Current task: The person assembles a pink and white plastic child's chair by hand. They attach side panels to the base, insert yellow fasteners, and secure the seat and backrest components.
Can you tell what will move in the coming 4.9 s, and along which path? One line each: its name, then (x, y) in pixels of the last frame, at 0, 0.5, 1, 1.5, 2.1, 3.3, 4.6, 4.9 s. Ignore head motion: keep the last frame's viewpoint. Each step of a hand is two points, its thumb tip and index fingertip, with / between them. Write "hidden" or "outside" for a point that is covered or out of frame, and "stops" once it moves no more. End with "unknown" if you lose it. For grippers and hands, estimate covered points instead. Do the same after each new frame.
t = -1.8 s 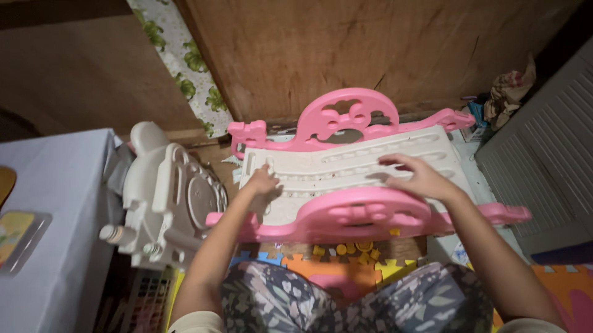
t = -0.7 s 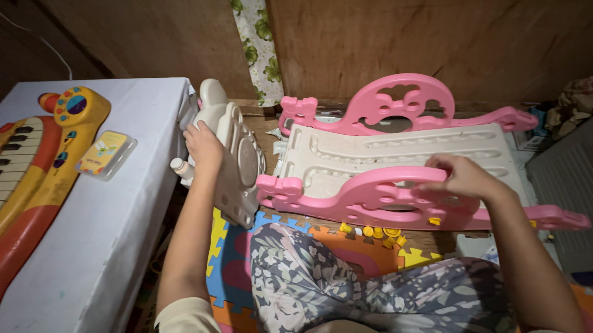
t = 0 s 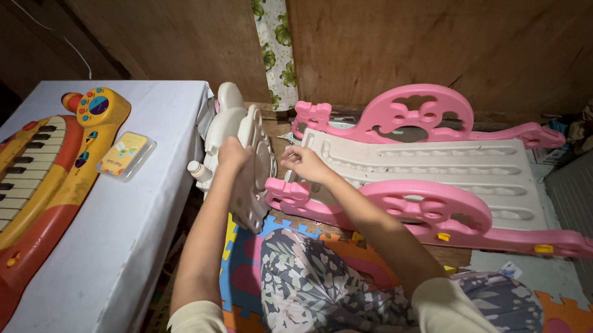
white panel with embossed bear face: (254, 168) (256, 137) (324, 109) (466, 105) outside (584, 216) outside outside
white backrest panel with ears and cutouts: (219, 141) (219, 141) (219, 141) (219, 141) (219, 141) (219, 141) (245, 155) (251, 157)
left hand: (251, 147)/(237, 144) (249, 116)/(234, 104) (320, 136)/(314, 97) (424, 177)/(462, 167) (435, 186)/(440, 163) (385, 168)/(386, 154) (245, 142)/(221, 134) (248, 144)/(226, 136)
right hand: (282, 163)/(283, 158) (295, 153)/(294, 152) (367, 93)/(333, 105) (536, 122)/(521, 116) outside outside (397, 214)/(395, 192) (407, 214)/(400, 199)

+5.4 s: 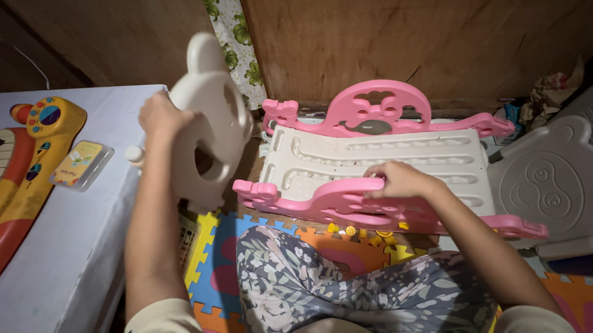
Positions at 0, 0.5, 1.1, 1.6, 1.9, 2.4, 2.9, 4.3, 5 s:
white backrest panel with ears and cutouts: (206, 130) (222, 85) (284, 95) (294, 88) (288, 90) (288, 103) (307, 115) (291, 112) (284, 117)
left hand: (200, 117)/(173, 107) (191, 61)/(160, 40) (243, 90)/(236, 66) (276, 91)/(258, 76) (281, 99)/(259, 80) (295, 123)/(276, 88) (263, 171)/(265, 164) (269, 198)/(272, 188) (274, 203)/(266, 193)
right hand: (370, 199)/(366, 180) (301, 105)/(292, 125) (360, 57)/(352, 63) (352, 36)/(365, 36) (312, 37)/(298, 42) (320, 32)/(302, 41) (343, 46)/(328, 55) (322, 51)/(313, 56) (305, 64)/(297, 71)

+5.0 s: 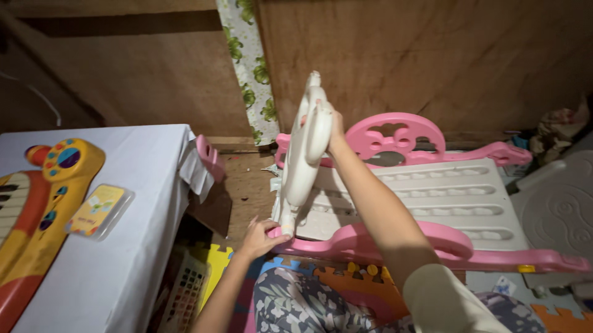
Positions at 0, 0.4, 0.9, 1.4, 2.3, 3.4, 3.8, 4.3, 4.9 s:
white backrest panel with ears and cutouts: (304, 153) (300, 151) (297, 153) (296, 152) (293, 153) stops
left hand: (288, 239)/(279, 227) (285, 237)/(277, 231) (284, 236)/(274, 222) (286, 239)/(286, 219) (288, 251)/(287, 223) (292, 252)/(291, 233) (290, 248)/(287, 230) (289, 247)/(286, 232) (270, 247)/(272, 228)
right hand: (320, 100)/(311, 106) (310, 106)/(303, 112) (307, 108)/(302, 113) (301, 116)/(298, 119) (296, 124)/(293, 126) (293, 123)/(289, 121) (292, 124)/(288, 124) (291, 124)/(287, 123) (288, 122)/(289, 119)

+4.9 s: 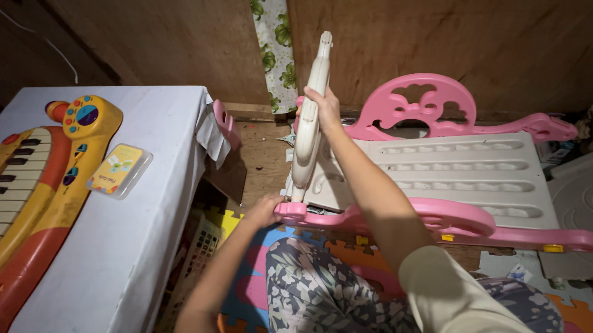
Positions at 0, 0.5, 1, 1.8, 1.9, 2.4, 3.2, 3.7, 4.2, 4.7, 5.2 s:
pink and white plastic chair base: (423, 176) (428, 180) (427, 179) (420, 175) (418, 176) (420, 177) (418, 176) (412, 176) (417, 175) (422, 177) (432, 191)
white backrest panel with ears and cutouts: (309, 122) (305, 117) (307, 119) (301, 121) (300, 121) (297, 133) (293, 133) (290, 129) (289, 125) (297, 109) (301, 94)
left hand: (282, 218)/(285, 199) (289, 216)/(291, 203) (292, 209)/(294, 192) (290, 205)/(289, 188) (290, 204)/(285, 188) (299, 215)/(288, 197) (299, 213)/(289, 189) (297, 190)/(276, 185) (294, 189)/(278, 181) (297, 173)/(278, 150) (298, 145)/(279, 116)
right hand: (308, 90)/(310, 88) (298, 94)/(306, 74) (302, 100)/(309, 81) (296, 108)/(315, 86) (306, 100)/(314, 83) (325, 120)/(331, 99) (347, 134)/(343, 118) (553, 183)/(565, 174) outside outside outside

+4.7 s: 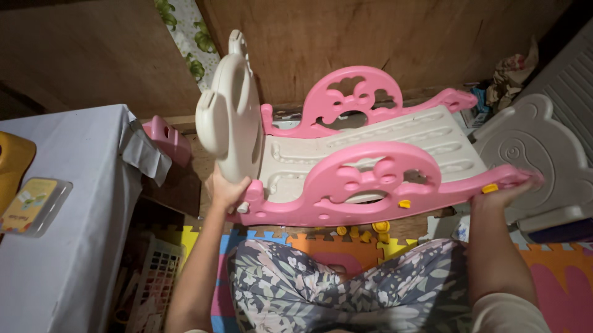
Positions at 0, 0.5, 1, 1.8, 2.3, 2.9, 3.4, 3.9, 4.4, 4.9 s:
pink and white plastic chair base: (361, 159) (370, 170) (368, 173) (360, 159) (357, 154) (360, 152) stops
white backrest panel with ears and cutouts: (233, 113) (231, 97) (233, 89) (252, 102) (251, 100) (248, 95) stops
large yellow plastic nut: (381, 227) (381, 227) (381, 227) (381, 227) (381, 227) (381, 227) (385, 229) (388, 231) (310, 135) (249, 126)
left hand: (248, 176)/(227, 156) (241, 147)/(219, 122) (234, 119)/(225, 120) (251, 118)/(237, 117) (235, 109)/(222, 104) (309, 164)/(295, 124) (324, 204)/(310, 132) (324, 200)/(311, 132) (292, 133)/(307, 137) (218, 121)/(216, 118)
right hand: (553, 175)/(524, 161) (568, 143)/(542, 125) (562, 127)/(538, 113) (542, 115)/(527, 107) (535, 103)/(542, 106) (461, 165)/(470, 167) (364, 210)/(367, 199) (377, 233)/(376, 226) (312, 152)/(309, 124) (247, 140)/(242, 113)

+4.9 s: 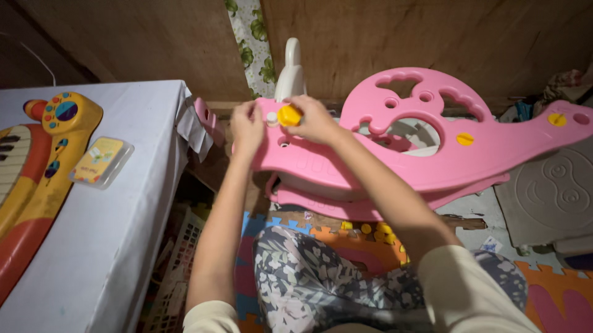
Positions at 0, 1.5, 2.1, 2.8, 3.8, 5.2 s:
large yellow plastic nut: (289, 116) (269, 121) (270, 123) (265, 126) stops
left hand: (259, 108)/(257, 105) (260, 120)/(252, 139) (259, 120)/(252, 139) (258, 122)/(250, 141) (260, 124)/(252, 143) (259, 121)/(255, 143)
right hand: (286, 128)/(285, 102) (264, 135)/(278, 116) (268, 135)/(265, 112) (257, 139)/(268, 121) (259, 137)/(273, 122) (258, 136)/(266, 120)

